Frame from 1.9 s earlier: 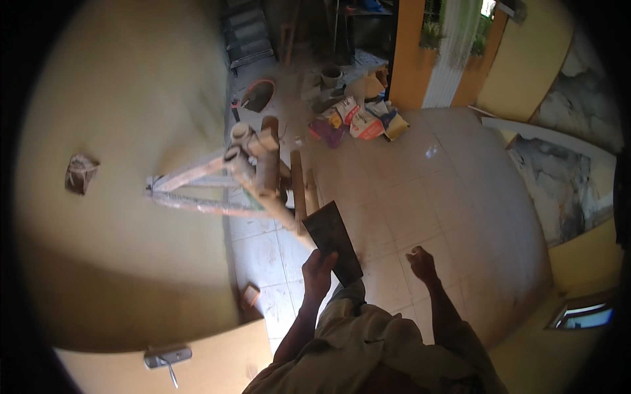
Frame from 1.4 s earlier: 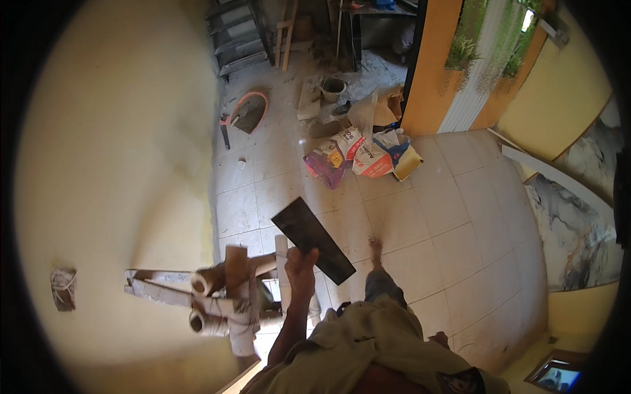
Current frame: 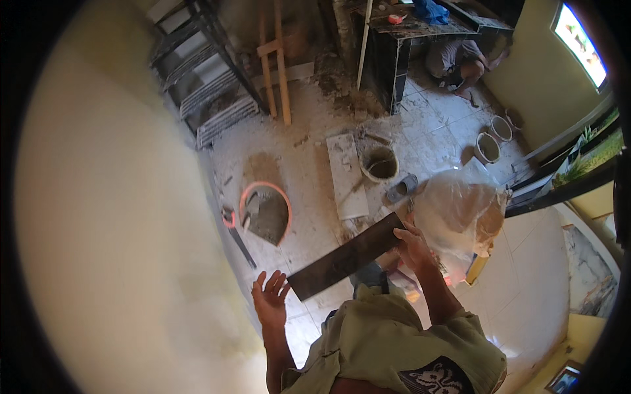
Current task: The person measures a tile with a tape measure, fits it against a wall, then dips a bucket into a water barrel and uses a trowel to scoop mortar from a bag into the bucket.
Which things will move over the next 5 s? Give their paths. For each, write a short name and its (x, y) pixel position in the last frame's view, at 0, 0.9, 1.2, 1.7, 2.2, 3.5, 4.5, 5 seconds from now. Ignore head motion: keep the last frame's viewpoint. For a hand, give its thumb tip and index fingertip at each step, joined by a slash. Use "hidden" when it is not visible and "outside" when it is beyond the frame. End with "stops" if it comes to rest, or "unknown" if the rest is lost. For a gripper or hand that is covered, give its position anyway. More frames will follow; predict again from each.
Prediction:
long black tile strip: (347, 258) (274, 74) (274, 50) (303, 22) (312, 11) (316, 2) (318, 5) (319, 6)
red tape measure: (395, 19) (395, 19) (395, 19) (395, 19) (397, 25) outside stops
left hand: (255, 283)/(266, 271) (265, 71)/(281, 88) (264, 41)/(281, 57) (296, 15)/(309, 25) (305, 7)/(319, 13) outside/(320, 7) outside/(321, 10) outside/(322, 11)
right hand: (397, 231)/(388, 224) (301, 54)/(300, 62) (345, 43)/(348, 52) (389, 24)/(403, 25) (396, 29)/(409, 27) outside stops

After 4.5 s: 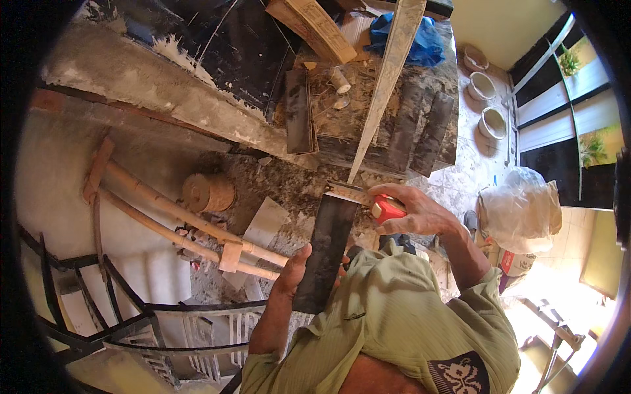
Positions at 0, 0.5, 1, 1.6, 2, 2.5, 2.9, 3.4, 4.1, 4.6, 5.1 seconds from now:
long black tile strip: (327, 248) (330, 247) (306, 243) (291, 252) (280, 250) (287, 224) (256, 234) (149, 77) (123, 60) (116, 56) (112, 58)
red tape measure: (387, 209) (391, 213) (459, 167) (437, 100) (431, 99) (442, 101) stops
left hand: (306, 243)/(340, 247) (310, 244)/(342, 245) (286, 239)/(318, 233) (271, 252)/(297, 237) (259, 240)/(284, 226) (266, 225)/(292, 216) (225, 206)/(268, 211) (78, 131)/(84, 111) (82, 69)/(82, 73) (78, 65)/(77, 73) (76, 65)/(70, 77)
right hand: (382, 231)/(373, 196) (386, 231)/(376, 198) (461, 157)/(451, 147) (431, 101)/(446, 94) (430, 95)/(449, 89) (367, 172)/(364, 144) (273, 159)/(275, 152) (228, 69)/(215, 77) (185, 88)/(213, 63) (177, 104)/(189, 63) (174, 109)/(184, 69)

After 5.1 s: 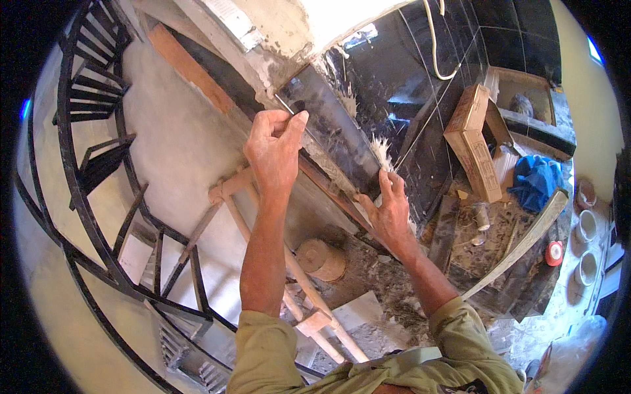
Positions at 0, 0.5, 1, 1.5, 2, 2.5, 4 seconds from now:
long black tile strip: (331, 128) (334, 121) (341, 122) (345, 127) (342, 126) (338, 126) (334, 126)

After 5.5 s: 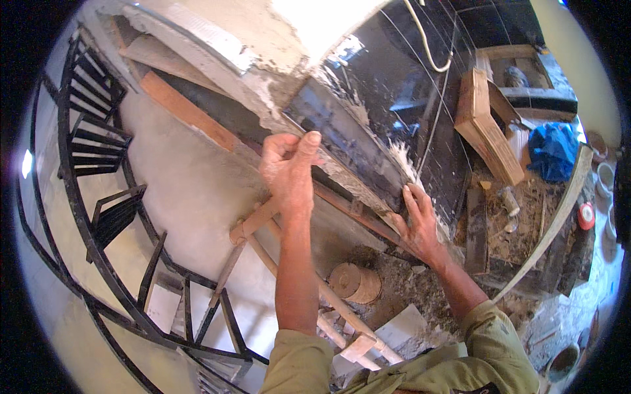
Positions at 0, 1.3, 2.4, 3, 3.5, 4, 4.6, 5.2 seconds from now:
long black tile strip: (348, 143) (339, 151) (340, 162) (335, 156) (343, 143) (352, 144) (344, 146) (342, 149)
left hand: (313, 134)/(298, 138) (308, 144)/(292, 149) (293, 142)/(277, 153) (304, 147)/(292, 156) (310, 134)/(296, 144) (318, 132)/(303, 142) (314, 140)/(299, 148) (307, 142)/(296, 149)

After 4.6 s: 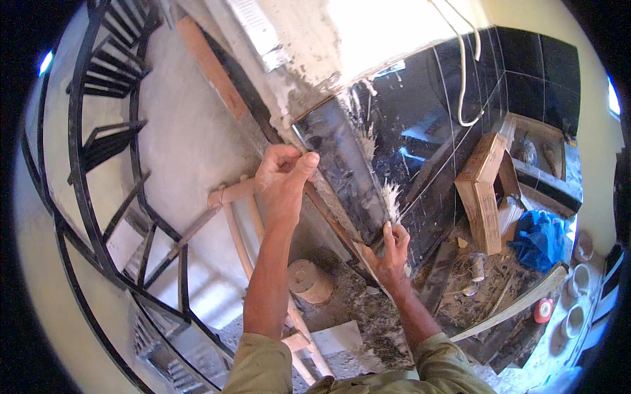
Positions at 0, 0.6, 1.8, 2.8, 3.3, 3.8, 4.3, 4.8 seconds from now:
long black tile strip: (344, 165) (341, 169) (351, 188) (359, 196) (346, 174) (340, 152) (342, 152) (332, 162)
left hand: (317, 154)/(300, 155) (310, 155)/(297, 155) (331, 179)/(314, 174) (341, 210)/(326, 192) (287, 272)/(277, 260) (279, 275)/(272, 266) (342, 182)/(293, 152) (337, 177)/(294, 155)
right hand: (365, 247)/(389, 223) (361, 249)/(387, 223) (370, 256)/(385, 238) (371, 257)/(384, 225) (358, 243)/(375, 205) (356, 230)/(375, 190) (349, 221)/(376, 191) (347, 228)/(365, 199)

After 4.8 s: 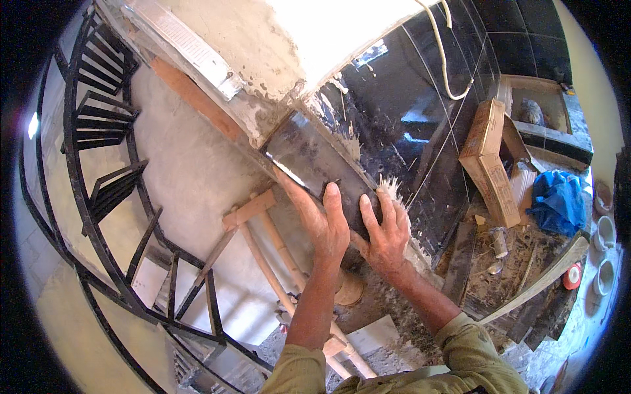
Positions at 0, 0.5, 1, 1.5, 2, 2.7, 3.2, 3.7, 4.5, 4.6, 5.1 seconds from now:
long black tile strip: (321, 169) (319, 165) (325, 176) (327, 187) (333, 192) (354, 243) (389, 253) (380, 236) (380, 221) (368, 214) (337, 165)
left hand: (328, 185)/(282, 171) (330, 176)/(278, 165) (321, 175)/(272, 166) (320, 183)/(269, 173) (328, 186)/(276, 175) (355, 257)/(350, 259) (358, 301)/(350, 290) (340, 330)/(332, 321) (335, 338)/(329, 332) (336, 340)/(328, 332) (339, 342)/(334, 338)
right hand: (353, 232)/(363, 199) (354, 229)/(364, 195) (369, 248)/(401, 215) (371, 253)/(391, 228) (366, 251)/(396, 224) (368, 285)/(401, 252) (398, 286)/(415, 258) (396, 275)/(409, 243) (395, 263)/(407, 229) (390, 259)/(404, 223) (368, 224)/(383, 180)

